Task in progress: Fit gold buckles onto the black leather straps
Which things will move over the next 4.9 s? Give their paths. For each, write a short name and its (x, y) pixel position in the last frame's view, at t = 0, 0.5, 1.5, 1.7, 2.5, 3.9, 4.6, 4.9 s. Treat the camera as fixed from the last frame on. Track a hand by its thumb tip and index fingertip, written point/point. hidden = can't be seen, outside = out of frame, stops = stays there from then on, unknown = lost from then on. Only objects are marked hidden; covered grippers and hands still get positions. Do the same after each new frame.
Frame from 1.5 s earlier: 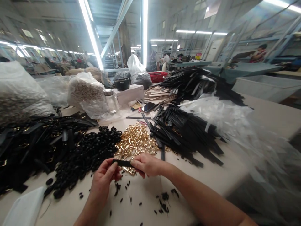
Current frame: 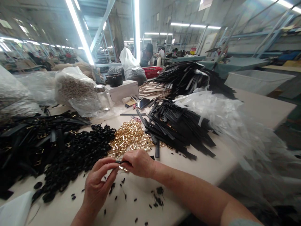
black leather strap: (123, 163) (122, 161) (132, 146) (132, 146) (133, 152) (127, 162) (127, 164) (133, 160)
left hand: (115, 170)/(118, 168) (112, 162)/(114, 166) (115, 164)/(114, 165) (101, 162)/(100, 161) (98, 165)/(96, 169) (111, 167)/(108, 161) (114, 168)/(110, 162) (114, 169)/(111, 164)
right hand: (121, 164)/(125, 162) (120, 166)/(122, 162) (131, 147)/(134, 149) (131, 147)/(133, 149) (127, 153)/(130, 155) (119, 166)/(120, 165) (119, 165)/(123, 165) (120, 167)/(124, 166)

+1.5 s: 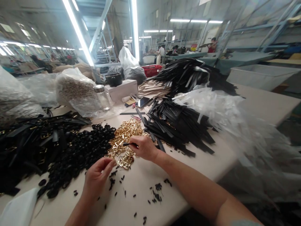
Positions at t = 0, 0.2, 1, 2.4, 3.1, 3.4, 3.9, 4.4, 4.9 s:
black leather strap: (132, 144) (132, 144) (132, 150) (127, 160) (127, 161) (132, 158) (132, 158) (128, 159) (125, 161)
small black keeper loop: hidden hidden hidden (110, 163) (114, 162) (116, 165) (114, 168) (116, 162) (118, 161)
left hand: (114, 161)/(114, 162) (101, 160)/(100, 159) (98, 163)/(97, 167) (111, 165)/(108, 159) (113, 165)/(110, 160) (114, 166)/(112, 162) (113, 164)/(113, 164) (114, 163)/(112, 161) (118, 165)/(116, 163)
right hand: (130, 145)/(133, 147) (130, 145)/(133, 147) (126, 151)/(130, 153) (118, 164)/(120, 163) (119, 162)/(123, 163) (119, 164)/(124, 164) (119, 166)/(121, 167) (118, 163)/(120, 159) (116, 166)/(115, 160)

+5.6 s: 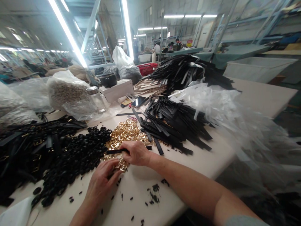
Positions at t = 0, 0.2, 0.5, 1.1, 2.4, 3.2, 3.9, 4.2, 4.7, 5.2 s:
black leather strap: (123, 151) (124, 152) (123, 153) (119, 161) (114, 164) (116, 162) (115, 165) stops
gold buckle: hidden hidden (118, 160) (110, 165) (103, 165) (113, 162) (110, 164) stops
left hand: (121, 170)/(120, 164) (120, 169)/(123, 164) (118, 165)/(119, 161) (114, 164)/(112, 162) (104, 164)/(103, 161) (115, 167)/(112, 160) (109, 166)/(107, 160) (108, 165)/(106, 160) stops
right hand: (122, 154)/(120, 152) (118, 156)/(120, 153) (117, 156)/(118, 155) (110, 171)/(115, 165) (114, 167)/(113, 169) (116, 168)/(113, 170) (116, 171)/(112, 174) (113, 173)/(111, 173) (112, 172)/(111, 170) (109, 178)/(111, 169)

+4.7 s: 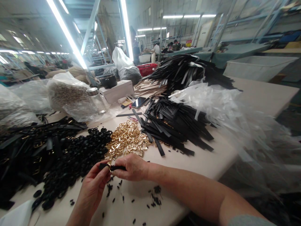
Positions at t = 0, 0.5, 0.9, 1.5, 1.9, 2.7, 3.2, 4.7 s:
left hand: (108, 167)/(106, 162) (107, 167)/(105, 161) (108, 168)/(106, 162) (108, 168)/(107, 163) (108, 169)/(107, 164) (115, 173)/(111, 166) (115, 172)/(111, 168) (112, 172)/(108, 168)
right hand: (113, 174)/(112, 172) (109, 180)/(111, 171) (112, 173)/(113, 173) (113, 173)/(119, 174) (112, 171)/(120, 173) (118, 170)/(120, 173) (118, 176)/(117, 178) (112, 176)/(117, 178)

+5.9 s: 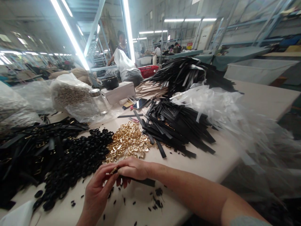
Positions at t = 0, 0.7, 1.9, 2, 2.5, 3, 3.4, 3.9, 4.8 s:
black leather strap: (134, 179) (120, 167) (112, 150) (113, 149) (102, 152) (93, 164) (93, 165) (114, 140) (116, 140)
small black keeper loop: hidden hidden (112, 160) (113, 160) (112, 163) (108, 168) (110, 169) (120, 149) (121, 149)
left hand: (116, 174)/(114, 169) (114, 172)/(111, 171) (113, 171)/(111, 172) (114, 172)/(113, 173) (113, 170)/(108, 164) (109, 169)/(109, 166) (112, 171)/(110, 167) (101, 166)/(101, 164) (101, 169)/(99, 165)
right hand: (118, 174)/(113, 180) (115, 172)/(118, 166) (111, 172)/(107, 169) (110, 173)/(107, 170) (114, 169)/(115, 169) (112, 175)/(110, 177) (114, 174)/(116, 176) (120, 154)/(122, 157) (121, 154)/(124, 156)

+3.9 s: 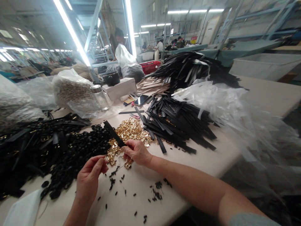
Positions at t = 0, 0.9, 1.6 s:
black leather strap: (115, 135) (117, 136) (112, 142)
small black keeper loop: (121, 144) (122, 144) (118, 150)
left hand: (102, 160)/(103, 158) (103, 163)/(101, 158) (109, 162)/(107, 166)
right hand: (121, 149)/(123, 151) (122, 148)/(125, 151) (118, 155)/(121, 158)

